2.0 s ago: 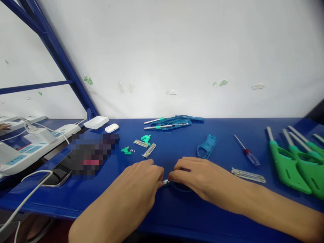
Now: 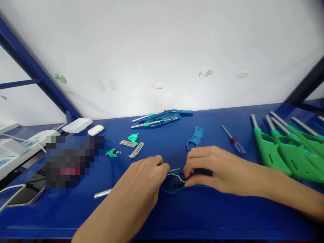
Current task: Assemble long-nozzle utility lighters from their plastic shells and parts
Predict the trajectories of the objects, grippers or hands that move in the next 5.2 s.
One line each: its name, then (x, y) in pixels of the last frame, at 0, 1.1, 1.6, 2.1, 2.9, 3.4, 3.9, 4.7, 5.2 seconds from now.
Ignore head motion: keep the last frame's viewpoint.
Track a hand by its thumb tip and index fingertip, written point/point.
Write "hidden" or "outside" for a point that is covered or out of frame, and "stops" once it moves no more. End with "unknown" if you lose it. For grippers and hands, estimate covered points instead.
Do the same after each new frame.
metal nozzle tube with green collar and wires: hidden (104, 194) (104, 194) (105, 195) (103, 197) (101, 200) (96, 205) (94, 211) hidden
right hand: (187, 186)/(188, 182) (181, 176)/(176, 168) (183, 172)/(179, 173) (184, 175)/(180, 177) (181, 179)/(182, 180) (180, 179)/(182, 180) (179, 178)/(182, 179) (179, 180)/(179, 183) (180, 179)/(180, 184)

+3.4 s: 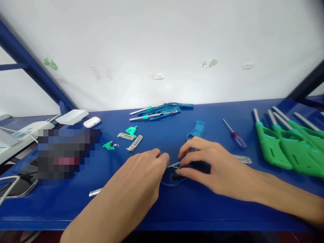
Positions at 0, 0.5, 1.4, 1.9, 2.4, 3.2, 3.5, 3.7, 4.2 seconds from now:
metal nozzle tube with green collar and wires: (96, 192) (91, 198) (89, 203) hidden hidden hidden hidden hidden hidden
left hand: (165, 171)/(165, 164) (156, 163)/(161, 172) (167, 176)/(167, 160) (167, 176)/(166, 161) (161, 165)/(161, 177) (169, 175)/(167, 159) unknown
right hand: (179, 172)/(181, 173) (178, 171)/(181, 172) (178, 173)/(178, 176) (179, 172)/(179, 177) (179, 173)/(179, 177) (179, 173)/(180, 175) (178, 173)/(179, 169) (178, 173)/(175, 169) (178, 173)/(175, 172)

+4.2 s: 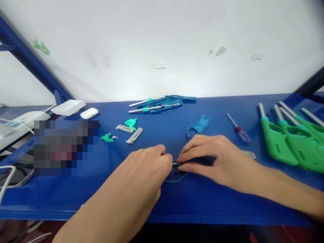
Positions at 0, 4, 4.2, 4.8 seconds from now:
metal nozzle tube with green collar and wires: hidden hidden (120, 150) (131, 158)
blue lighter shell half: (179, 171) hidden (183, 156) (177, 161)

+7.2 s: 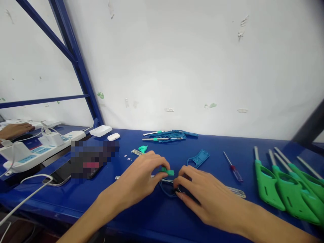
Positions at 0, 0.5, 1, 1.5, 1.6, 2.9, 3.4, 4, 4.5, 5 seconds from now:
blue lighter shell half: (173, 188) (173, 192) (174, 194) (176, 195) (177, 195) (187, 192) stops
green plastic trigger: (168, 172) (172, 179) stops
left hand: (166, 173)/(170, 174) (173, 179)/(175, 175) (171, 181)/(169, 183) (170, 180)/(170, 171) (171, 180)/(169, 175) (172, 177)/(169, 182) (169, 176)/(170, 176) (170, 181)/(167, 183) (170, 182)/(167, 186) (169, 183)/(161, 190)
right hand: (181, 192)/(177, 191) (180, 192)/(180, 192) (179, 194)/(182, 194) (180, 188)/(181, 190) (180, 186)/(181, 189) (181, 173)/(181, 188) (181, 178)/(183, 190) (186, 170)/(181, 184) (185, 169)/(180, 179) (186, 167)/(179, 177)

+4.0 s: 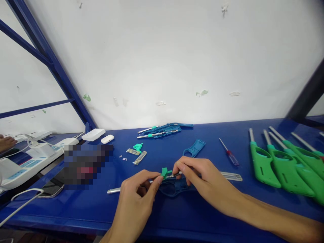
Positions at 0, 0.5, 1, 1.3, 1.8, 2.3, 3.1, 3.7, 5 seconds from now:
left hand: (163, 177)/(163, 179) (164, 177)/(162, 182) (163, 179)/(155, 187) (165, 178)/(156, 188) (166, 180)/(160, 185) (165, 181)/(164, 173) (163, 179)/(165, 173) (158, 171)/(162, 171) (168, 179)/(167, 170)
right hand: (177, 164)/(175, 178) (177, 163)/(174, 173) (178, 161)/(174, 171) (178, 161)/(173, 171) (177, 162)/(171, 171) (176, 166)/(173, 167) (178, 163)/(175, 164) (178, 163)/(174, 166) (176, 170)/(172, 171)

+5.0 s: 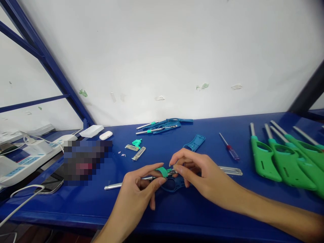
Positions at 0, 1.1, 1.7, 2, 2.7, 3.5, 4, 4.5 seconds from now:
left hand: (167, 175)/(166, 165) (166, 173)/(166, 168) (165, 172)/(166, 170) (166, 173)/(166, 171) (165, 174)/(166, 172) (165, 175)/(165, 169) stops
right hand: (174, 165)/(171, 167) (173, 163)/(173, 165) (172, 170)/(170, 169) (171, 173)/(171, 171) (172, 169)/(172, 171) (172, 171)/(172, 173) (169, 176)/(169, 164) (170, 181)/(169, 172)

